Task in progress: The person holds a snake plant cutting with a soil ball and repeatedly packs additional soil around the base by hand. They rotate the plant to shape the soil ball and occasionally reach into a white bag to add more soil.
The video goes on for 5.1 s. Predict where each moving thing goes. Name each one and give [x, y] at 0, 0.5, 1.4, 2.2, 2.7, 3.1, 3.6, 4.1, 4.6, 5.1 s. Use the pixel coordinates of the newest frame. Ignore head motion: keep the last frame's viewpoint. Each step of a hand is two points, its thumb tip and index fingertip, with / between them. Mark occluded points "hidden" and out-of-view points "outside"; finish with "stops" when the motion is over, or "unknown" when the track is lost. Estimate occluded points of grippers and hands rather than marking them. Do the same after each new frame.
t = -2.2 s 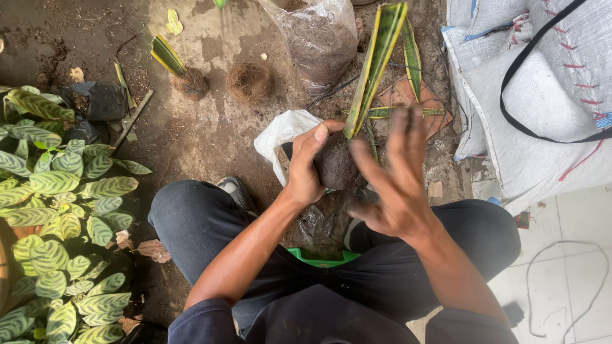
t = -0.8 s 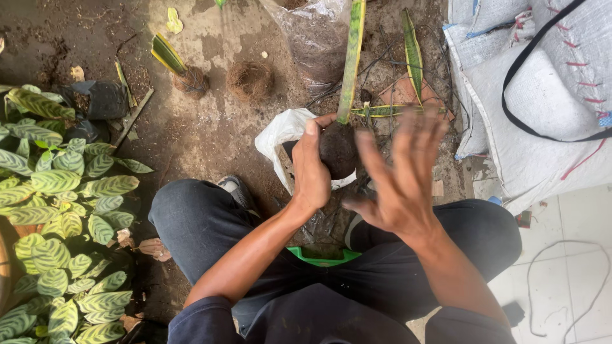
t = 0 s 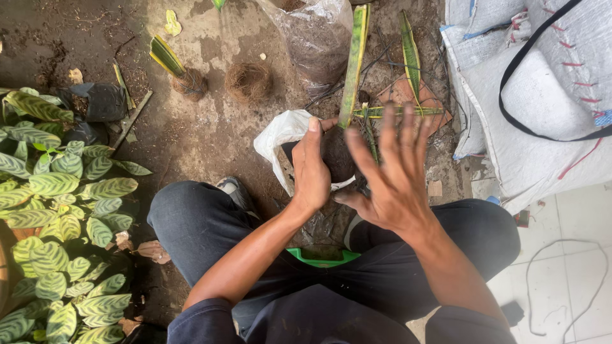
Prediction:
left hand: [313, 127]/[341, 124] [310, 124]/[344, 126] [308, 123]/[344, 129] [319, 128]/[342, 134] [324, 131]/[341, 135] [308, 124]/[341, 126] [307, 130]/[340, 129] [298, 134]/[341, 126] [298, 129]/[341, 123] [300, 125]/[340, 121]
right hand: [344, 196]/[361, 128] [342, 200]/[351, 133] [352, 209]/[379, 137] [355, 203]/[400, 133] [361, 197]/[404, 129] [339, 210]/[359, 143] [334, 213]/[353, 145] [332, 215]/[345, 155] [333, 218]/[340, 158] [338, 220]/[344, 162]

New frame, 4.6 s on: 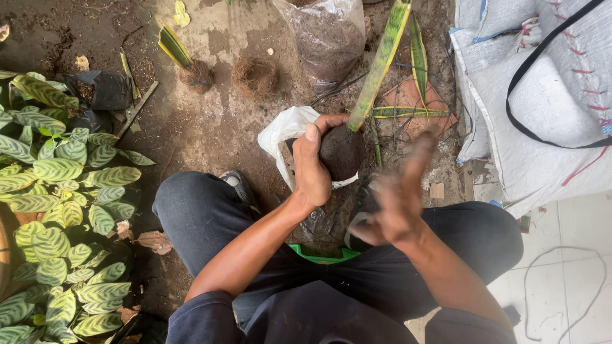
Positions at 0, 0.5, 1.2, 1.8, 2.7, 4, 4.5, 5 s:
snake plant cutting in a dark soil ball: [341, 151] [342, 150] [334, 144] [334, 149] [336, 162] [339, 155] [335, 145] [337, 142]
left hand: [306, 125]/[348, 121] [308, 121]/[347, 119] [302, 113]/[344, 118] [298, 103]/[348, 123] [317, 123]/[350, 130] [323, 124]/[352, 126] [318, 108]/[346, 116] [319, 110]/[335, 112]
right hand: [337, 215]/[347, 155] [341, 217]/[351, 160] [341, 210]/[347, 152] [347, 209]/[375, 147] [337, 214]/[374, 145] [334, 203]/[360, 147] [332, 204]/[359, 145] [340, 207]/[366, 145]

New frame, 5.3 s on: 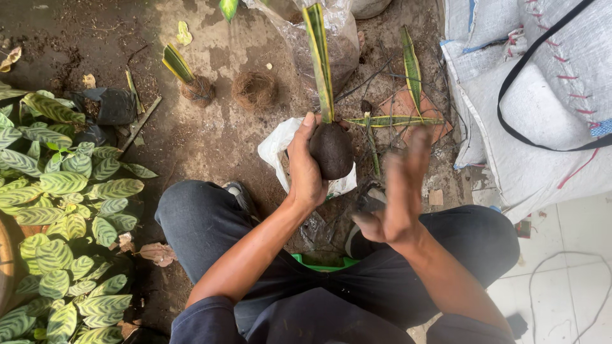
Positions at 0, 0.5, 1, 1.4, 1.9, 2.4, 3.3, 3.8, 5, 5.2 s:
snake plant cutting in a dark soil ball: [332, 149] [339, 143] [350, 142] [338, 143] [346, 145] [345, 141] [343, 135] [343, 137] [332, 158] [332, 158]
left hand: [305, 116]/[337, 119] [297, 123]/[336, 117] [320, 118]/[354, 104] [312, 116]/[345, 113] [328, 125]/[340, 113] [313, 125]/[337, 107] [301, 127]/[332, 104] [297, 124]/[334, 107] [312, 136]/[342, 129] [313, 139]/[344, 130]
right hand: [345, 213]/[373, 151] [341, 204]/[357, 143] [341, 179]/[373, 134] [338, 208]/[378, 141] [340, 204]/[368, 146] [347, 201]/[372, 140] [332, 191]/[341, 143] [339, 193]/[362, 136] [349, 217]/[379, 152] [347, 218]/[376, 152]

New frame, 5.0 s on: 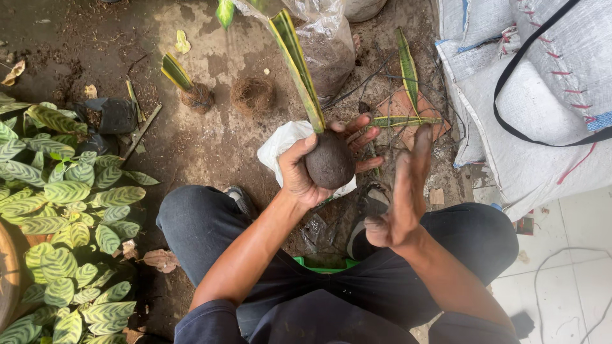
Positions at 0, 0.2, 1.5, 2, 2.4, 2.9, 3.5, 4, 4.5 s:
snake plant cutting in a dark soil ball: [330, 160] [330, 160] [339, 167] [353, 158] [346, 159] [346, 174] [340, 176] [348, 167] [347, 168]
left hand: [310, 138]/[338, 131] [310, 142]/[341, 132] [315, 141]/[365, 114] [313, 125]/[359, 121] [316, 125]/[365, 125] [324, 150]/[364, 159] [319, 157]/[373, 138] [332, 138]/[368, 145] [332, 141]/[367, 147]
right hand: [348, 217]/[375, 152] [346, 219]/[372, 152] [325, 201]/[372, 136] [331, 185]/[378, 143] [372, 213]/[427, 151] [363, 225]/[400, 153] [347, 221]/[379, 154] [344, 211]/[371, 153] [358, 207]/[390, 147]

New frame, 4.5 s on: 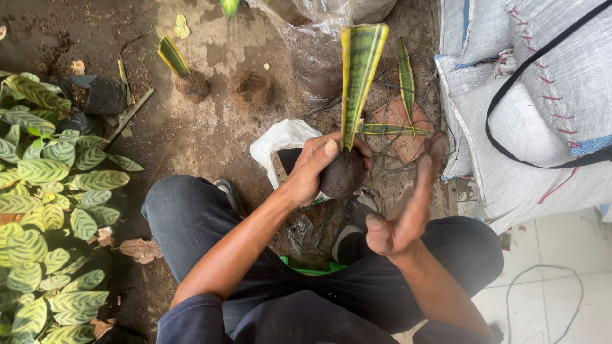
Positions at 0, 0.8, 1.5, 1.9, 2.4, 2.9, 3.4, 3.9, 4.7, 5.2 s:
snake plant cutting in a dark soil ball: [342, 171] [350, 156] [337, 156] [340, 160] [337, 157] [332, 151] [334, 149] [338, 148] [338, 149] [338, 143]
left hand: [331, 143]/[363, 152] [353, 132]/[366, 124] [329, 116]/[354, 131] [323, 117]/[358, 138] [312, 111]/[355, 132] [314, 111]/[343, 125] [313, 115]/[344, 128] [310, 116]/[348, 130] [309, 115]/[352, 132] [314, 115]/[344, 128]
right hand: [350, 211]/[388, 154] [467, 184]/[423, 135] [330, 211]/[368, 149] [356, 214]/[389, 150] [339, 212]/[369, 155] [329, 218]/[358, 169] [332, 213]/[357, 156] [336, 210]/[362, 151] [342, 203]/[380, 148] [354, 205]/[393, 149]

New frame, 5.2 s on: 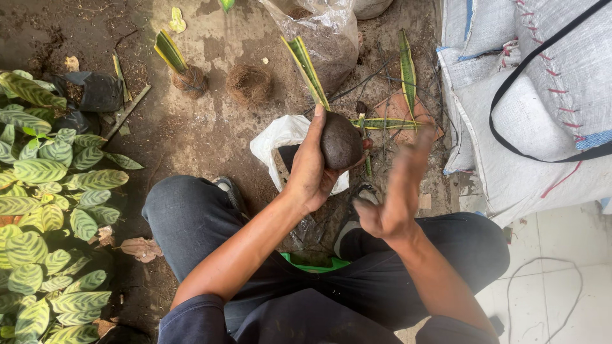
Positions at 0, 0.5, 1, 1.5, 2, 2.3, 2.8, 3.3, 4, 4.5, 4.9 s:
snake plant cutting in a dark soil ball: [340, 140] [343, 141] [339, 143] [339, 142] [330, 129] [323, 117] [313, 123] [305, 125] [310, 118] [305, 118] [305, 117]
left hand: [316, 111]/[346, 123] [322, 114]/[346, 124] [320, 113]/[343, 119] [317, 108]/[342, 115] [311, 97]/[325, 105] [305, 83]/[322, 94] [314, 99]/[318, 90] [302, 101]/[310, 93] [303, 94]/[311, 83] [298, 96]/[306, 84] [296, 94]/[306, 83]
right hand: [357, 203]/[397, 146] [345, 204]/[368, 149] [344, 203]/[367, 141] [338, 200]/[373, 143] [366, 162]/[382, 123] [344, 161]/[346, 143] [308, 163]/[307, 142] [320, 170]/[315, 146] [320, 159]/[317, 149] [320, 172]/[320, 164] [314, 159]/[317, 158]

